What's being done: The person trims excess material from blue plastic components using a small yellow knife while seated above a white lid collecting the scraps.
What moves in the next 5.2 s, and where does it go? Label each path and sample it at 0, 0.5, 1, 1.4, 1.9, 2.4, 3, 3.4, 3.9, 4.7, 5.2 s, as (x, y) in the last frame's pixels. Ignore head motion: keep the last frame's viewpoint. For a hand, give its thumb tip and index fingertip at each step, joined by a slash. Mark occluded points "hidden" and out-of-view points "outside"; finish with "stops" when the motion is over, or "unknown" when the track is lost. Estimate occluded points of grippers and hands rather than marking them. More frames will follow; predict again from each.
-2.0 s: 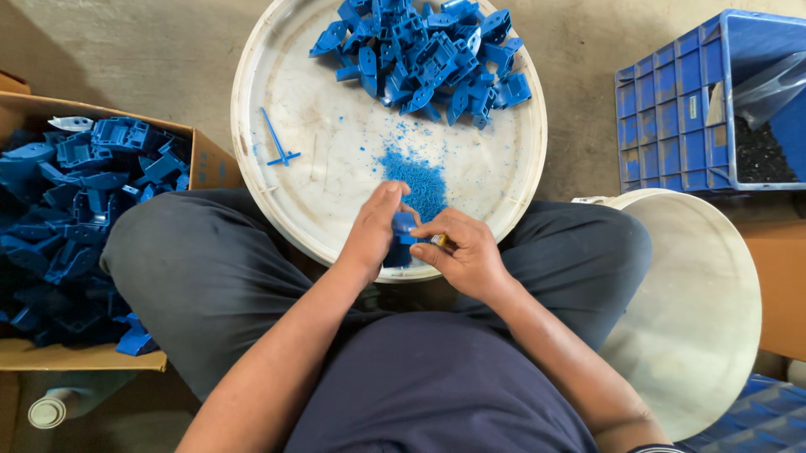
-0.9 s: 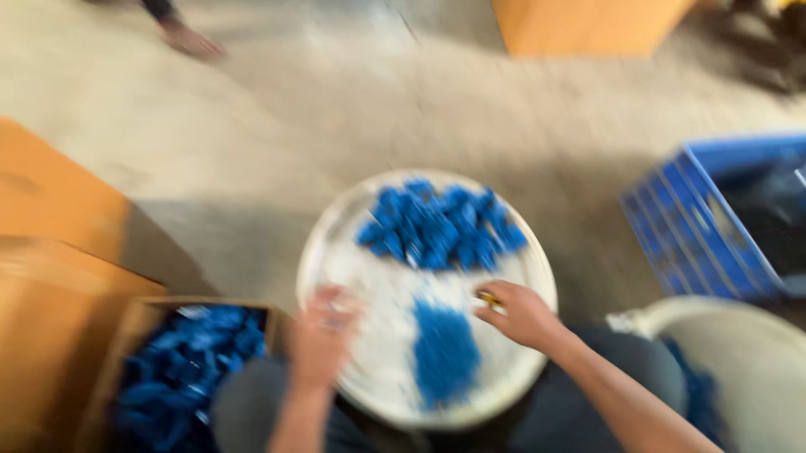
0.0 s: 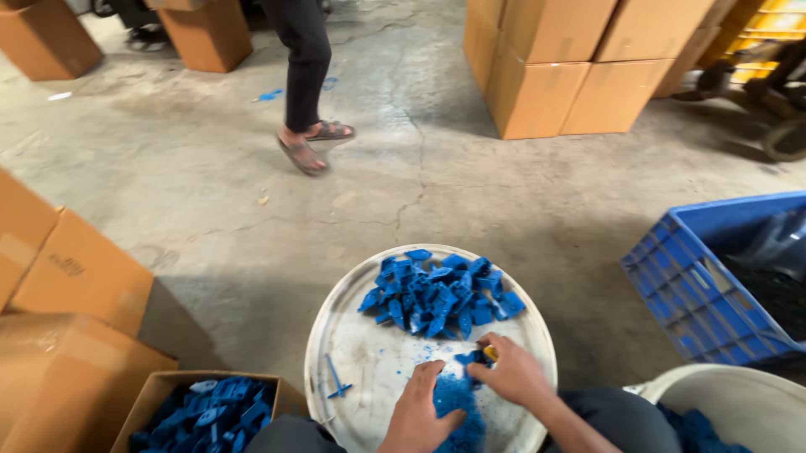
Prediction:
small yellow knife: (489, 354) (482, 340) (460, 348) (464, 364) (463, 365) (460, 372) (460, 388) (468, 377) (472, 360) stops
blue plastic component: (472, 362) (480, 324) (443, 304) (443, 304) (446, 314) (439, 318) (432, 320) (437, 312) (456, 310) stops
left hand: (460, 407)/(441, 362) (451, 335)/(453, 325) (438, 327)/(443, 336) (434, 335)/(436, 345) (439, 339)/(436, 341) (439, 341)/(433, 343) (437, 341)/(431, 345) (431, 339)/(434, 347) (434, 343)/(443, 356) (437, 345)/(444, 357) (440, 345)/(446, 364)
right hand: (470, 369)/(481, 344) (468, 346)/(471, 341) (465, 350)/(458, 345) (445, 403)/(457, 362) (442, 405)/(461, 368) (440, 406)/(466, 379) (438, 404)/(470, 395) (448, 385)/(470, 389) (448, 380)/(470, 366) stops

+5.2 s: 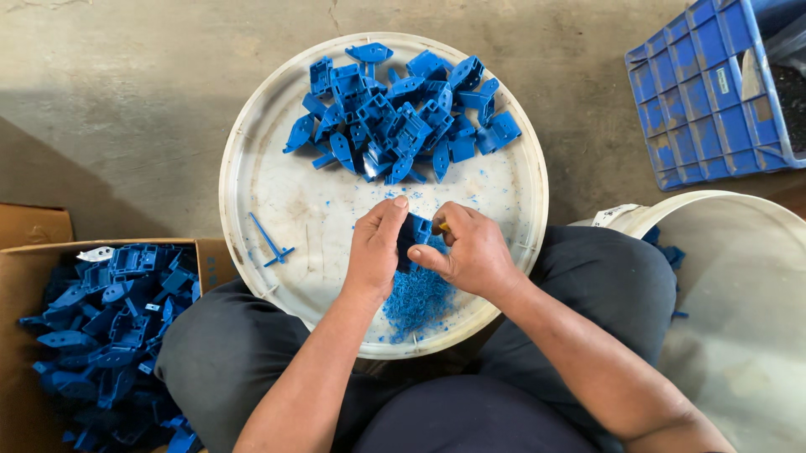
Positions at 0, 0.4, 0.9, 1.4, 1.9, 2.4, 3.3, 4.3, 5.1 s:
small yellow knife: (442, 226) (438, 232) (438, 240) (436, 229) (433, 230) (430, 237) (435, 229) (437, 228) (429, 232)
blue plastic component: (413, 238) (412, 237) (414, 238) (409, 230) (410, 230) (409, 226) (405, 220) (399, 233) (404, 240)
left hand: (400, 202)/(407, 225) (402, 203)/(410, 221) (402, 204)/(402, 234) (386, 197)/(395, 230) (393, 198)/(401, 229) (387, 195)/(398, 225) (413, 227)/(406, 220) (400, 204)/(402, 217) (408, 209)/(407, 224)
right hand: (409, 256)/(441, 231) (404, 259)/(438, 231) (406, 254)/(440, 244) (408, 255)/(437, 229) (407, 252)/(434, 229) (405, 248)/(434, 238) (404, 248)/(441, 239) (406, 268)/(436, 234) (399, 292)/(435, 237)

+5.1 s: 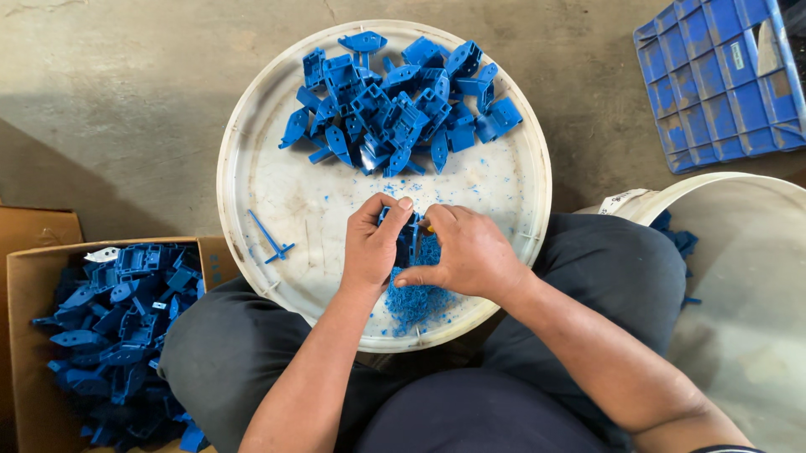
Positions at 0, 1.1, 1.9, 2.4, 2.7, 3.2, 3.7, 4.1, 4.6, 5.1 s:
small yellow knife: (429, 226) (428, 240) (425, 235) (423, 236) (424, 238) (427, 245) (436, 232) (434, 230) (433, 238) (444, 207)
blue plastic component: (404, 235) (405, 232) (402, 229) (404, 229) (404, 229) (400, 228) (389, 219) (401, 219) (399, 219) (394, 221)
left hand: (408, 203)/(406, 218) (407, 199)/(405, 218) (405, 197)/(403, 216) (403, 197)/(402, 214) (403, 196)/(401, 215) (396, 192)/(396, 212) (365, 193)/(369, 200) (374, 202)/(381, 205) (372, 202)/(381, 206) (384, 197)/(381, 197)
right hand: (400, 288)/(435, 231) (398, 272)/(433, 244) (392, 273)/(435, 241) (394, 272)/(435, 242) (394, 271)/(439, 245) (397, 268)/(435, 250) (403, 254)/(438, 239) (402, 248)/(435, 236) (405, 242)/(440, 248) (437, 203)/(437, 210)

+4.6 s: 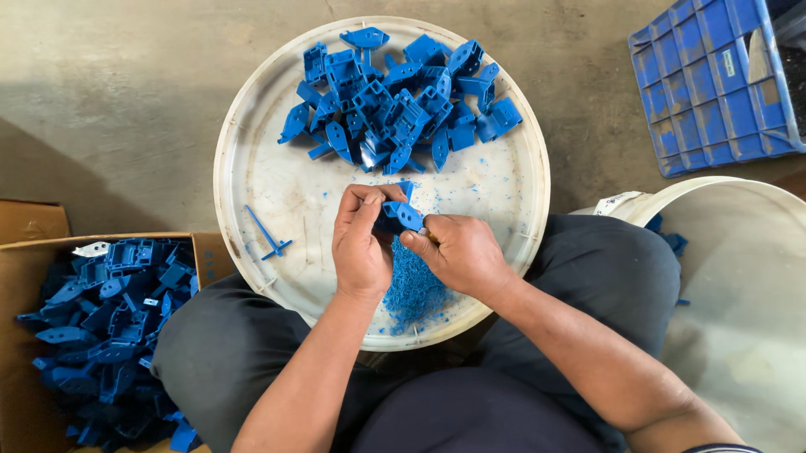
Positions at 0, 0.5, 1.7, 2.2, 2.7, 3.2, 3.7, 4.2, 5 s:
small yellow knife: (431, 235) (442, 205) (429, 214) (436, 227) (426, 225) stops
blue plastic component: (398, 215) (392, 218) (404, 236) (388, 221) (396, 220) (395, 220) (395, 219) (393, 222) (398, 229)
left hand: (371, 198)/(379, 203) (383, 193)/(380, 193) (401, 197)/(402, 206) (370, 181)/(374, 201) (377, 183)/(378, 205) (376, 182)/(377, 205) (382, 183)/(381, 208) stops
right hand: (403, 239)/(437, 246) (436, 200)/(435, 208) (425, 212)/(432, 216) (410, 251)/(420, 219) (394, 253)/(421, 224) (394, 255)/(421, 225) (398, 252)/(422, 226) (396, 261)/(421, 225) (393, 261)/(422, 225)

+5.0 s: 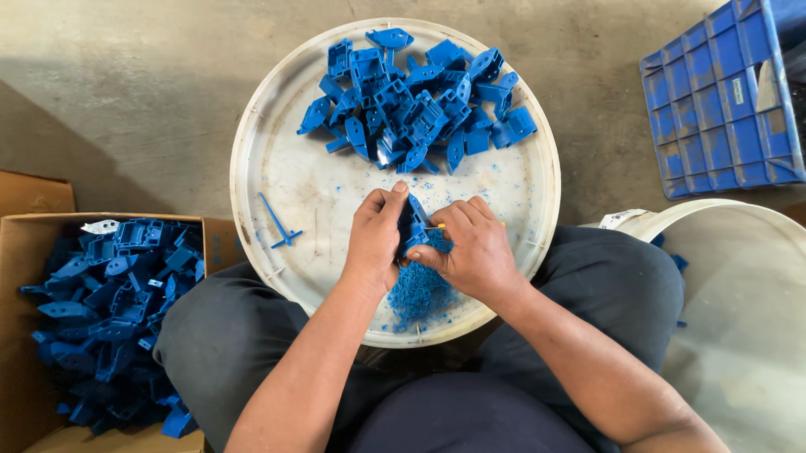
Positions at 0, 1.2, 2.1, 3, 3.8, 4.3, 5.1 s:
small yellow knife: (443, 225) (452, 233) (450, 234) (438, 235) (438, 231) (434, 238) (429, 242)
blue plastic component: (411, 226) (418, 232) (416, 232) (406, 217) (409, 241) stops
left hand: (399, 181)/(399, 207) (413, 190)/(406, 212) (411, 189)/(407, 211) (408, 183)/(402, 191) (409, 194)/(413, 202) (421, 202)/(416, 205) (423, 200)/(417, 202)
right hand: (406, 257)/(435, 224) (404, 267)/(445, 240) (405, 264)/(444, 240) (411, 250)/(427, 234) (407, 278)/(430, 229) (406, 285)/(436, 245) (402, 276)/(434, 252)

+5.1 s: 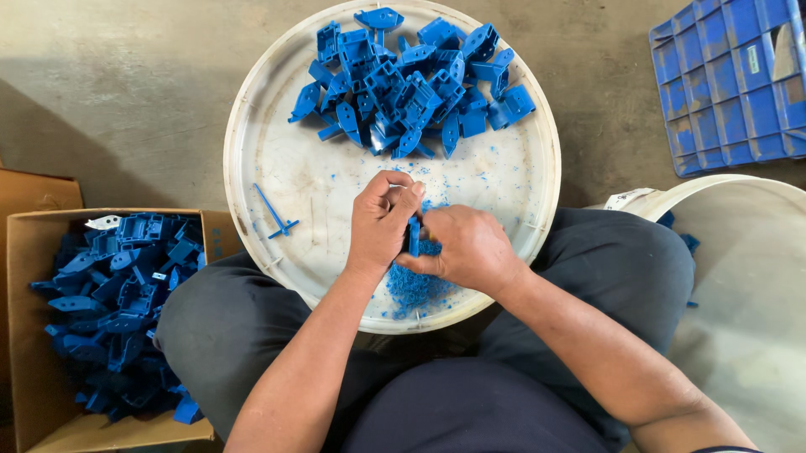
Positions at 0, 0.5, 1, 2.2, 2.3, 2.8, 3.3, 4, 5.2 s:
small yellow knife: (428, 230) (424, 228) (425, 239) (430, 243) (430, 241) (450, 206) (449, 208) (443, 212) (441, 227)
blue plastic component: (412, 232) (409, 232) (409, 229) (407, 224) (407, 222) (417, 217) (415, 218) (415, 220) (411, 206)
left hand: (420, 188)/(415, 190) (416, 186)/(411, 188) (415, 184)/(410, 185) (409, 179)/(403, 184) (406, 179)/(401, 184) (399, 180)/(408, 200) (406, 184)/(405, 203) (409, 186)/(407, 206) (417, 187)/(405, 206)
right hand: (401, 266)/(433, 240) (395, 266)/(431, 232) (399, 260)/(433, 246) (398, 256)/(436, 251) (400, 255)/(438, 249) (434, 211)/(446, 218) (414, 243)/(443, 205) (406, 261)/(444, 216) (415, 234)/(451, 240)

